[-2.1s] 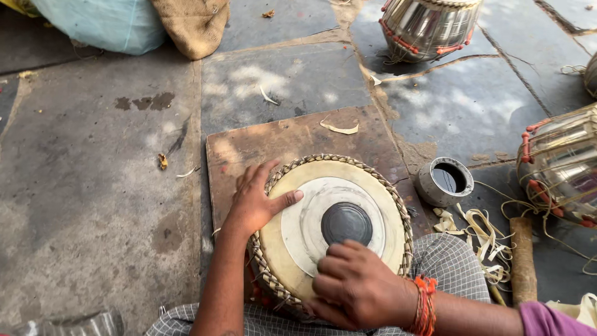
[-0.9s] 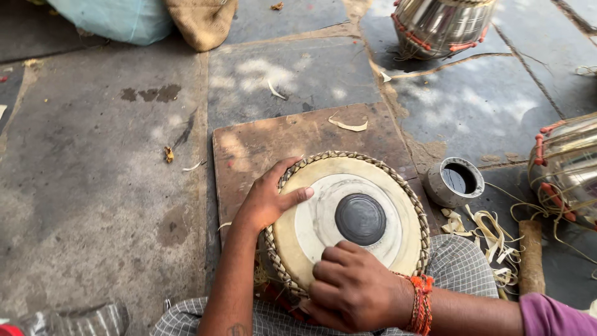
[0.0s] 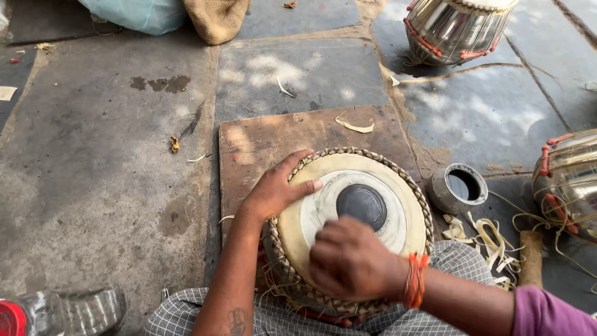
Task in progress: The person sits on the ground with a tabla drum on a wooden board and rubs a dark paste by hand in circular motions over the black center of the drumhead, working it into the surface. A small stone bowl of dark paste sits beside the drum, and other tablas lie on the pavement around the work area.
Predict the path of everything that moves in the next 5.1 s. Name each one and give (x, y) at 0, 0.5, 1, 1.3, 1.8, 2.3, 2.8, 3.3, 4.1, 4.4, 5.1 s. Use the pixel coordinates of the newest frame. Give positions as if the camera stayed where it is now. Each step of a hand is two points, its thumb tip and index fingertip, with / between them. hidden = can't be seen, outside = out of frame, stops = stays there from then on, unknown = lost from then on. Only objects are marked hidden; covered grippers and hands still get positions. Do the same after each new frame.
left hand: (323, 184)/(310, 148) (319, 184)/(294, 159) (319, 185)/(306, 151) (320, 185)/(296, 158) (319, 180)/(309, 149) (316, 185)/(284, 153) (321, 182)/(302, 154) (316, 181)/(293, 157) (321, 182)/(303, 152) (322, 182)/(302, 151) (317, 180)/(294, 154)
right hand: (314, 257)/(332, 253) (316, 206)/(332, 209) (321, 188)/(339, 191) (316, 218)/(332, 215) (314, 181)/(329, 181) (311, 198)/(331, 199) (309, 252)/(329, 248) (311, 244)/(328, 240) (313, 267)/(334, 263) (310, 253)/(330, 249) (327, 177)/(346, 183)

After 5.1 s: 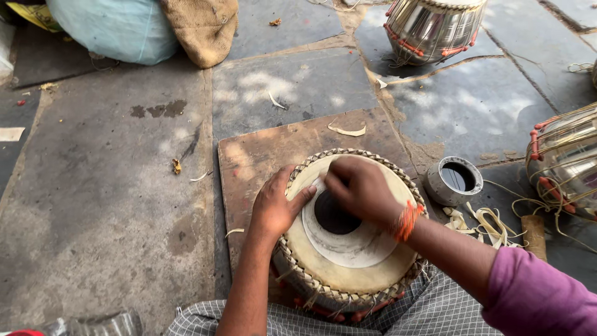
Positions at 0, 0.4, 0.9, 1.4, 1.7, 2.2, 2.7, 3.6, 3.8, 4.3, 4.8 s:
tabla drum with cream head and braided rim: (352, 231) (351, 232) (354, 230) (353, 231) (355, 229) (349, 229) (345, 232) (340, 236) (342, 238) stops
left hand: (314, 188)/(290, 165) (307, 190)/(275, 175) (317, 188)/(294, 163) (322, 191)/(298, 158) (321, 194)/(295, 163) (321, 192)/(292, 154) (316, 196)/(279, 172) (309, 198)/(272, 176) (312, 197)/(294, 162) (309, 199)/(284, 170) (308, 194)/(292, 167)
right hand: (321, 184)/(340, 187) (322, 191)/(340, 194) (310, 256)/(331, 251) (316, 272)/(333, 267) (317, 268)/(340, 260) (323, 267)/(342, 263) (326, 222)/(347, 221) (326, 216)/(346, 215) (312, 295)/(335, 283) (306, 215)/(322, 215) (299, 223)/(310, 216)

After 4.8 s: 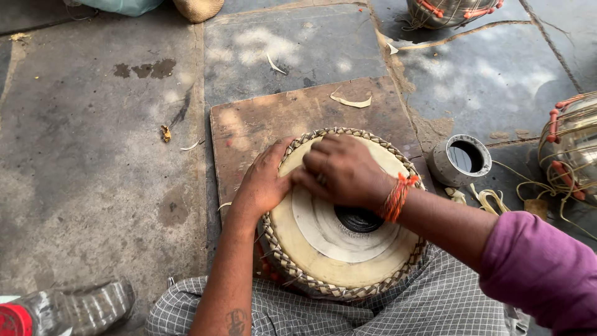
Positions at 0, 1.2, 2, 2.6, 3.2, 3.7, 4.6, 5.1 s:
tabla drum with cream head and braided rim: (344, 214) (332, 214) (316, 220) (313, 220) (317, 215) (314, 213) (316, 221) (310, 220)
left hand: (307, 168)/(291, 137) (294, 181)/(264, 164) (377, 200)/(357, 194) (300, 165)/(303, 160) (321, 171)/(315, 167) (367, 202)/(345, 205) (313, 169)/(316, 166) (366, 183)/(363, 190)
right hand: (296, 200)/(308, 193) (317, 168)/(317, 149) (365, 171)/(357, 149) (365, 176)/(355, 154) (354, 159)/(342, 139) (341, 145)/(328, 127) (341, 150)/(328, 132) (344, 154)/(328, 133)

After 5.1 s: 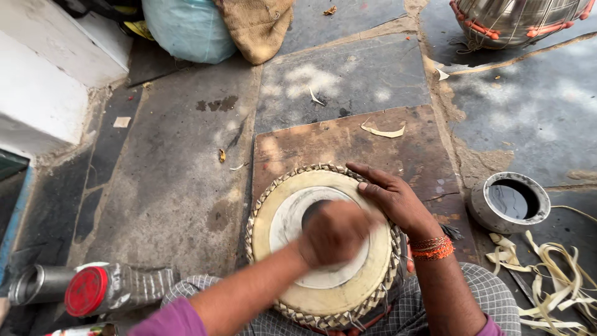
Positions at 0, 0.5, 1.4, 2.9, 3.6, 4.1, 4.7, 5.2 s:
tabla drum with cream head and braided rim: (324, 247) (319, 248) (327, 247) (330, 245) (327, 244) (332, 240) (338, 233) (332, 241)
left hand: (373, 219)/(371, 225) (358, 200)/(368, 198) (366, 194)/(366, 203) (377, 196)/(376, 199) (348, 216)/(349, 220) (329, 189)/(331, 184) (355, 212)/(351, 208) (339, 199)/(337, 201)
right hand: (362, 187)/(351, 166) (361, 189)/(351, 169) (370, 185)/(357, 168) (376, 184)/(364, 167) (371, 183)/(358, 166) (374, 180)/(368, 162) (374, 169)/(360, 157) (366, 178)/(352, 164)

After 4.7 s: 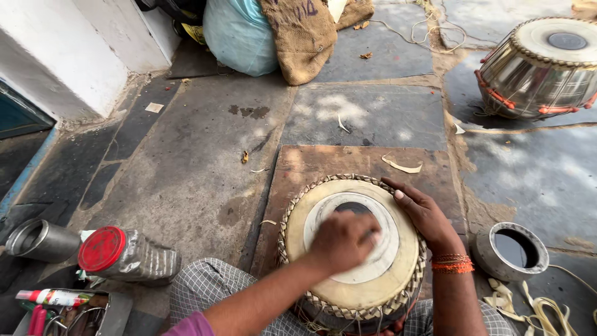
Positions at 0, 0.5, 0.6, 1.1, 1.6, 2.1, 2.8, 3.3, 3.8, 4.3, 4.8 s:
tabla drum with cream head and braided rim: (352, 250) (346, 255) (345, 256) (344, 257) (341, 252) (343, 257) stops
small dark polishing stone: (366, 236) hidden hidden hidden hidden hidden hidden hidden hidden (351, 210) (361, 209)
left hand: (374, 232)/(371, 228) (363, 216)/(360, 218) (352, 196)/(351, 196) (358, 227)/(352, 221) (361, 216)/(355, 214) (353, 204)/(349, 201) (352, 204)/(354, 204) (359, 219)/(359, 219) (368, 243)/(363, 240) (365, 213)/(358, 207) (377, 210)/(369, 206)
right hand: (397, 198)/(384, 185) (388, 203)/(375, 189) (389, 204)/(376, 189) (389, 207)/(377, 191) stops

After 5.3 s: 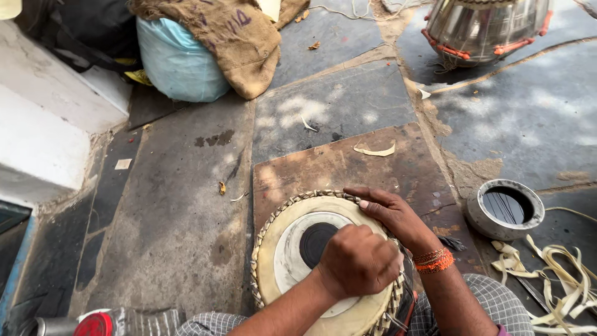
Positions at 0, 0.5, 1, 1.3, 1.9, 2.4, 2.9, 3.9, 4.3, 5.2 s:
small dark polishing stone: (336, 207) (338, 202) (339, 197) (332, 189) hidden hidden hidden hidden hidden hidden
left hand: (377, 230)/(369, 226) (371, 208)/(359, 208) (355, 193)/(349, 198) (349, 186)/(343, 191) (377, 226)/(369, 224) (362, 199)/(353, 203) (350, 188)/(342, 189) (366, 201)/(354, 204) (370, 204)/(362, 198) (362, 197)/(347, 203)

